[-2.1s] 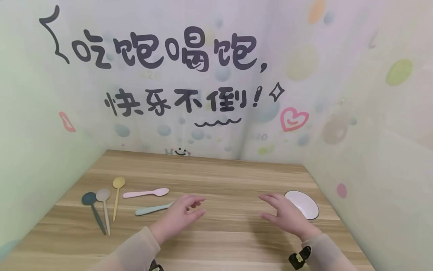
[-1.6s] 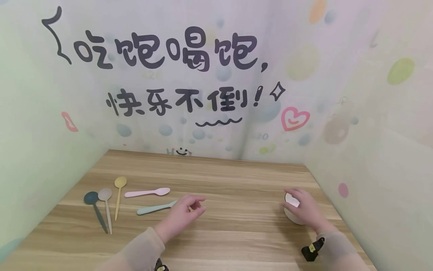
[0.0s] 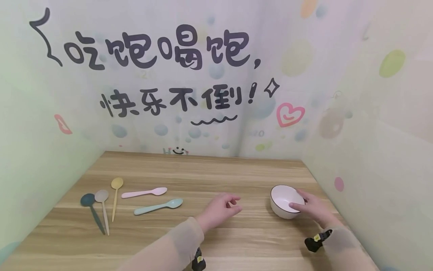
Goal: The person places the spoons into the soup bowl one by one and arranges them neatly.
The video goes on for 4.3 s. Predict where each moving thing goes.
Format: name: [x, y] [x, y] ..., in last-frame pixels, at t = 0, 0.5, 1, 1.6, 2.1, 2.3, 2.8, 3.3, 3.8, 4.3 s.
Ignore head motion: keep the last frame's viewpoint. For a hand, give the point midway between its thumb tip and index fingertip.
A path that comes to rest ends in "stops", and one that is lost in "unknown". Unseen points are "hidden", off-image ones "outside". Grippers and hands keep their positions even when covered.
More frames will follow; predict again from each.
white bowl with dark rim: [287, 202] [274, 201] [259, 200] [243, 200] [230, 201] [224, 201] [212, 203] [208, 206] stops
left hand: [240, 203] [240, 204] [235, 202] [227, 200] [218, 199] [212, 198] [200, 200] [198, 203] stops
right hand: [291, 197] [279, 197] [265, 197] [247, 196] [234, 197] unknown

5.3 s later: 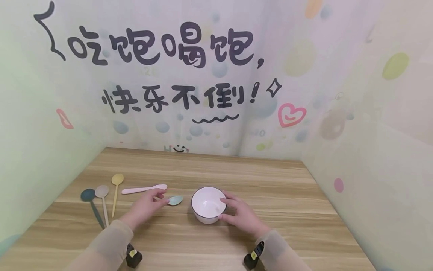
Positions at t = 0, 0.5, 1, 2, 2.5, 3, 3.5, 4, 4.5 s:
left hand: [168, 195] [157, 199] [152, 203] [157, 204] [158, 205] [158, 205] [157, 204] [158, 203] [162, 199]

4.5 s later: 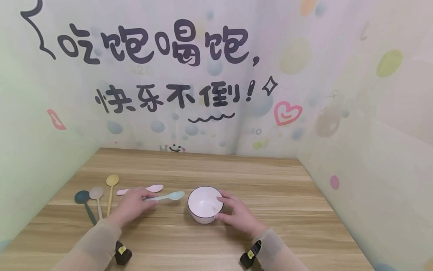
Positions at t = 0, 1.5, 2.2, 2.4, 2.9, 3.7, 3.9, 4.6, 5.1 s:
light blue spoon: [160, 198] [180, 187] [187, 186] [189, 187] [193, 191] [197, 196] stops
left hand: [158, 199] [177, 188] [184, 188] [186, 188] [190, 192] [194, 195] stops

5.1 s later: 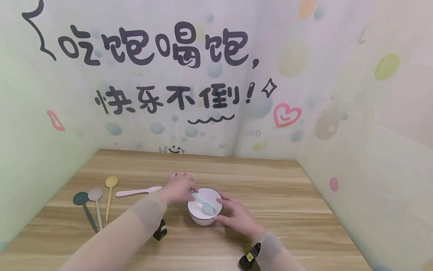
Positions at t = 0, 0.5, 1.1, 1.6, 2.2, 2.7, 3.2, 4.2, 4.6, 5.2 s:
left hand: [195, 196] [194, 196] [193, 190] [188, 185] [180, 183] [169, 181] [160, 184] [137, 187] [134, 187] [134, 192]

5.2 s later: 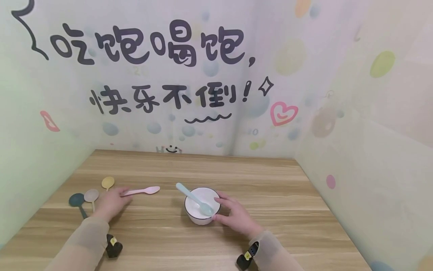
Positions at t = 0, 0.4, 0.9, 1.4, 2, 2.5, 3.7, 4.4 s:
pink spoon: [137, 192] [138, 194] [145, 197] stops
left hand: [131, 193] [130, 197] [138, 202] [142, 202] stops

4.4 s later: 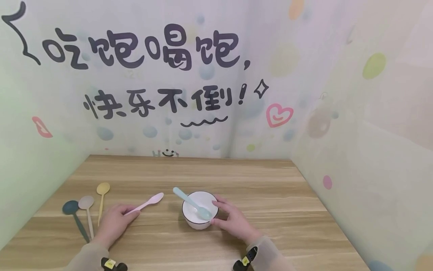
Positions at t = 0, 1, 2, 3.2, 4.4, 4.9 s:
pink spoon: [143, 205] [140, 196] [160, 199] [180, 204] [188, 205] [191, 204]
left hand: [139, 209] [134, 201] [155, 201] [176, 205] [185, 205] [188, 202]

